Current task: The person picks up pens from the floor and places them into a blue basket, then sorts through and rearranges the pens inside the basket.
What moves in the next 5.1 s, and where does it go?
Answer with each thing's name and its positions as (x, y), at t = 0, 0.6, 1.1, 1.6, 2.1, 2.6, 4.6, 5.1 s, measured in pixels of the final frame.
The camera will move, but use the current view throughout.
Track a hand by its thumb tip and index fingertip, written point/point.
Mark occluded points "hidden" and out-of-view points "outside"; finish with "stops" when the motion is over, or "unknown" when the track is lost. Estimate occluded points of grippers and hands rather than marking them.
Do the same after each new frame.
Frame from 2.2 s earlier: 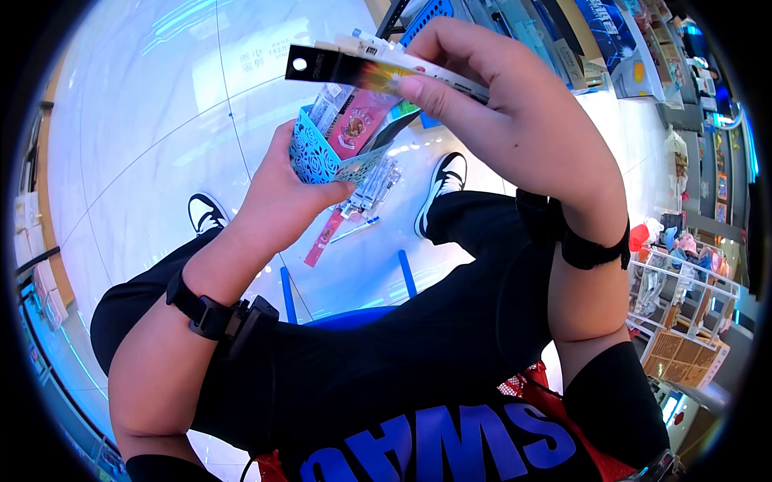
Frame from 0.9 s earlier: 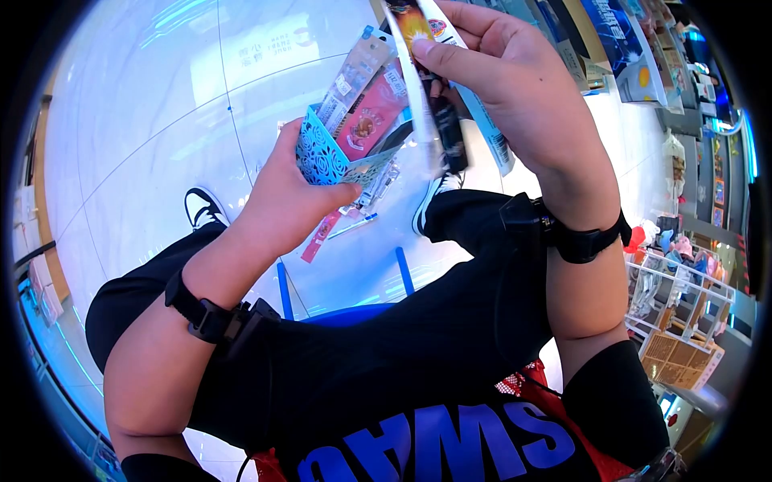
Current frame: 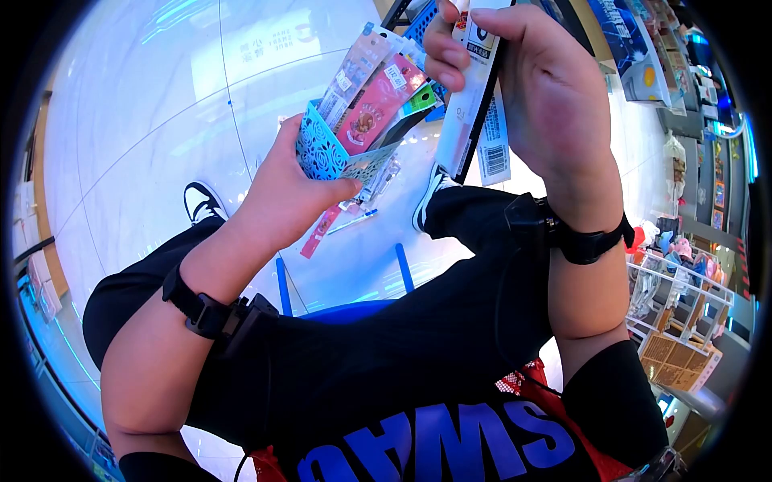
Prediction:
white pen refill pack: (466, 90) (428, 103) (408, 105) (392, 94) (349, 99) (369, 105) hidden hidden
black refill pack with flame print: (480, 114) (471, 96) (489, 59) (493, 82) (380, 149) (430, 78) hidden hidden
white pen refill pack: (495, 135) (499, 144) hidden hidden hidden (455, 69) hidden hidden
right hand: (482, 21)/(442, 26) (399, 25)/(388, 34) (414, 26)/(417, 13) (419, 59)/(445, 31) (373, 125)/(370, 76) (397, 96)/(414, 51) unknown

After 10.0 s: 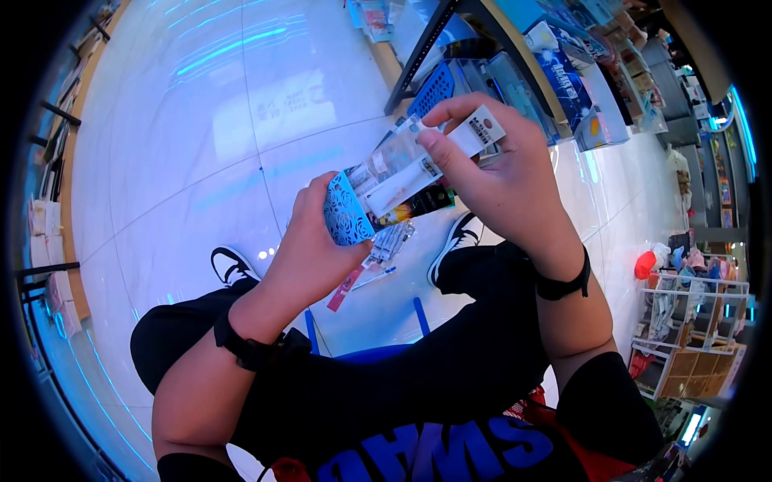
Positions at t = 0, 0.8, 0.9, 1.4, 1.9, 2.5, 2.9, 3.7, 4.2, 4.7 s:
light blue openwork basket: (347, 214) (339, 203) (336, 201) (333, 199) (330, 196) (325, 194) (311, 186) (280, 168) (318, 178) (311, 179)
white pen refill pack: hidden (366, 179) (366, 175) (371, 161) (371, 159) (369, 163) (357, 150) hidden hidden hidden
black refill pack with flame print: (408, 208) (387, 203) (387, 200) (384, 195) (382, 192) hidden hidden hidden hidden hidden
white pen refill pack: (428, 166) (389, 180) (388, 176) (386, 173) (386, 170) (388, 179) (372, 167) (314, 141) hidden hidden
left hand: (365, 240)/(333, 172) (358, 230)/(322, 166) (359, 226)/(322, 166) (353, 226)/(314, 160) (349, 221)/(311, 157) (343, 221)/(310, 157) (334, 214)/(300, 155) (291, 173)/(269, 132) (328, 182)/(300, 143) (310, 192)/(281, 153)
right hand: (426, 140)/(429, 126) (415, 165)/(427, 133) (415, 168)/(432, 137) (416, 159)/(439, 148) (432, 148)/(446, 145) (418, 171)/(422, 156) (421, 145)/(432, 139) (392, 243)/(373, 231) (388, 240)/(376, 236) (379, 237)/(372, 231)

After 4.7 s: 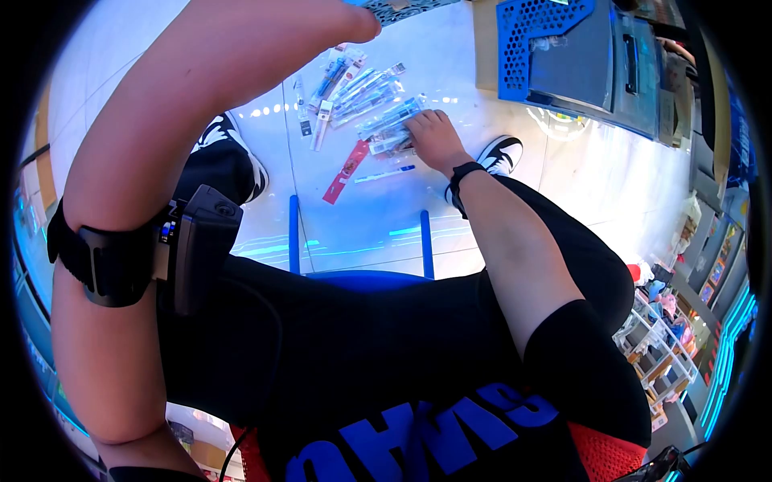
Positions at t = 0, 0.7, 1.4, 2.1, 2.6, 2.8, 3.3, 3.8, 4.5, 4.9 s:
light blue openwork basket: (398, 8) outside outside (430, 110) (430, 119) (432, 116) (437, 120) (441, 135) stops
white pen refill pack: hidden hidden outside (496, 33) (513, 116) (513, 112) (508, 112) (501, 122) (503, 125) hidden
white pen refill pack: hidden hidden outside (493, 108) (513, 149) (505, 143) (507, 145) (497, 158) (503, 152) (482, 140)
black M&G refill pack: hidden (355, 83) (584, 116) (633, 135) (624, 93) (613, 94) (585, 83) (573, 95) (524, 74) (528, 67)
black M&G refill pack: hidden (372, 87) (604, 137) (674, 203) (649, 192) (635, 196) (611, 183) (588, 199) (601, 192) (684, 166)
left hand: (395, 28)/outside outside (397, 10)/outside (441, 161)/(430, 47) (438, 171)/(431, 51) (441, 171)/(433, 49) (462, 186)/(437, 78) (450, 189)/(445, 77) (454, 190)/(446, 76) (457, 188)/(434, 79)
right hand: (412, 131)/(405, 121) (368, 50)/(357, 56) (635, 45)/(608, 37) (699, 110)/(676, 82) (672, 104)/(649, 96) (658, 113)/(634, 111) (629, 102)/(621, 83) (597, 125)/(595, 92) (613, 138)/(647, 44) (718, 138)/(700, 107)

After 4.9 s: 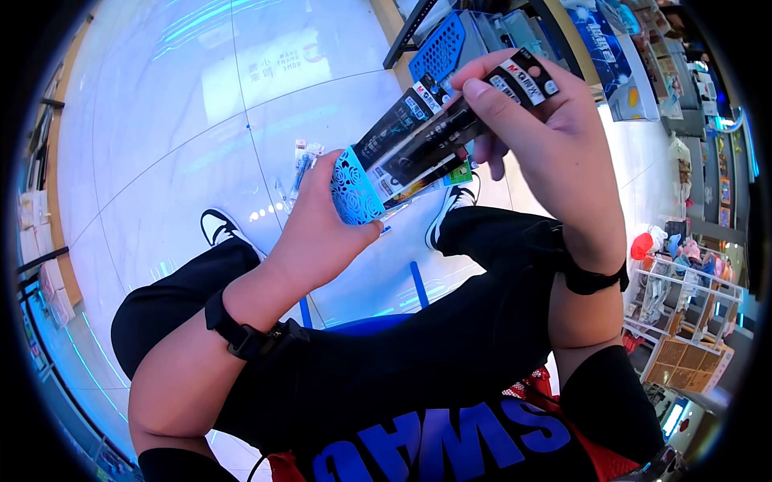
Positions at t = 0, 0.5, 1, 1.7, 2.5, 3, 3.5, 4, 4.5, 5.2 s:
light blue openwork basket: (356, 190) (357, 189) (355, 185) (350, 179) (351, 181) (345, 179) (323, 166) (302, 146) (297, 145) (295, 140)
white pen refill pack: (385, 186) hidden hidden (414, 167) (414, 181) (406, 183) (401, 160) (376, 132) (367, 123) (368, 118)
black M&G refill pack: (396, 123) (389, 129) (384, 125) (390, 104) (394, 115) (378, 122) (348, 98) (321, 75) (312, 70) (313, 65)
black M&G refill pack: (458, 127) (417, 148) (404, 153) (406, 138) (408, 154) (395, 158) (379, 134) (350, 108) (342, 100) (344, 95)
left hand: (376, 222)/(344, 159) (377, 221)/(340, 148) (375, 217)/(334, 142) (376, 208)/(342, 140) (371, 210)/(340, 137) (365, 205)/(337, 125) (359, 198)/(319, 110) (350, 175)/(298, 94) (344, 168)/(289, 89) (343, 167)/(289, 88)
right hand: (469, 86)/(456, 78) (427, 129)/(427, 97) (405, 153)/(407, 98) (438, 157)/(442, 64) (447, 100)/(447, 79) (436, 110)/(436, 105) unknown

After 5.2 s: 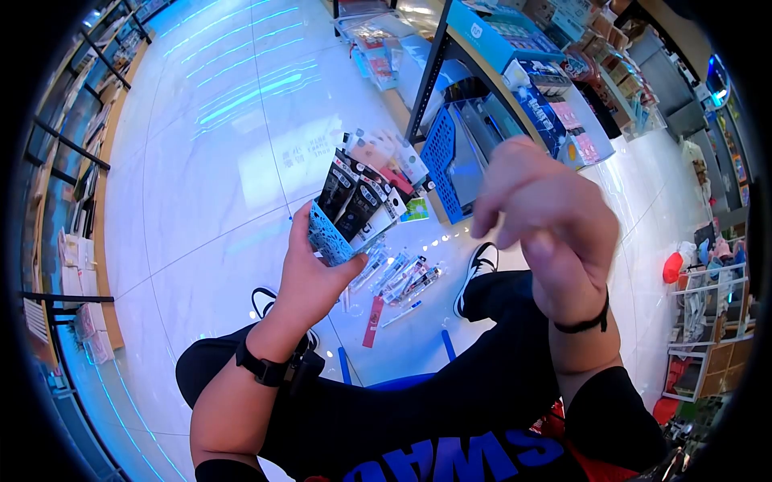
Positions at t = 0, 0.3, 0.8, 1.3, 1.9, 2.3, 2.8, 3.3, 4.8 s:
light blue openwork basket: (332, 239) (324, 231) (258, 181) (305, 207) (322, 210) (314, 208) (306, 200) (330, 207) (370, 248)
white pen refill pack: (379, 221) (368, 214) (276, 130) (336, 168) (351, 176) (345, 174) (340, 168) (370, 187) hidden
black M&G refill pack: (338, 187) (325, 179) (234, 131) (296, 163) (312, 162) (307, 161) (302, 152) (336, 165) (389, 208)
black M&G refill pack: (361, 206) (349, 198) (257, 135) (318, 168) (332, 170) (327, 170) (323, 162) (354, 178) (395, 231)
clear-wrapped pen packs: hidden hidden (398, 279) (398, 279) (398, 279) (393, 277) (351, 256) (377, 264) (381, 224)
left hand: (365, 255)/(324, 202) (355, 247)/(315, 194) (280, 190)/(244, 157) (325, 218)/(290, 186) (341, 219)/(305, 187) (335, 219)/(301, 187) (326, 214)/(295, 177) (345, 228)/(312, 186) (381, 272)/(358, 220)
right hand: (520, 250)/(499, 246) (456, 224)/(461, 218) (376, 235)/(389, 237) (414, 285)/(405, 279) (406, 286)/(401, 282) (405, 285)/(398, 281) (367, 257)/(369, 251) (416, 269)/(422, 254) (404, 241)/(410, 217)

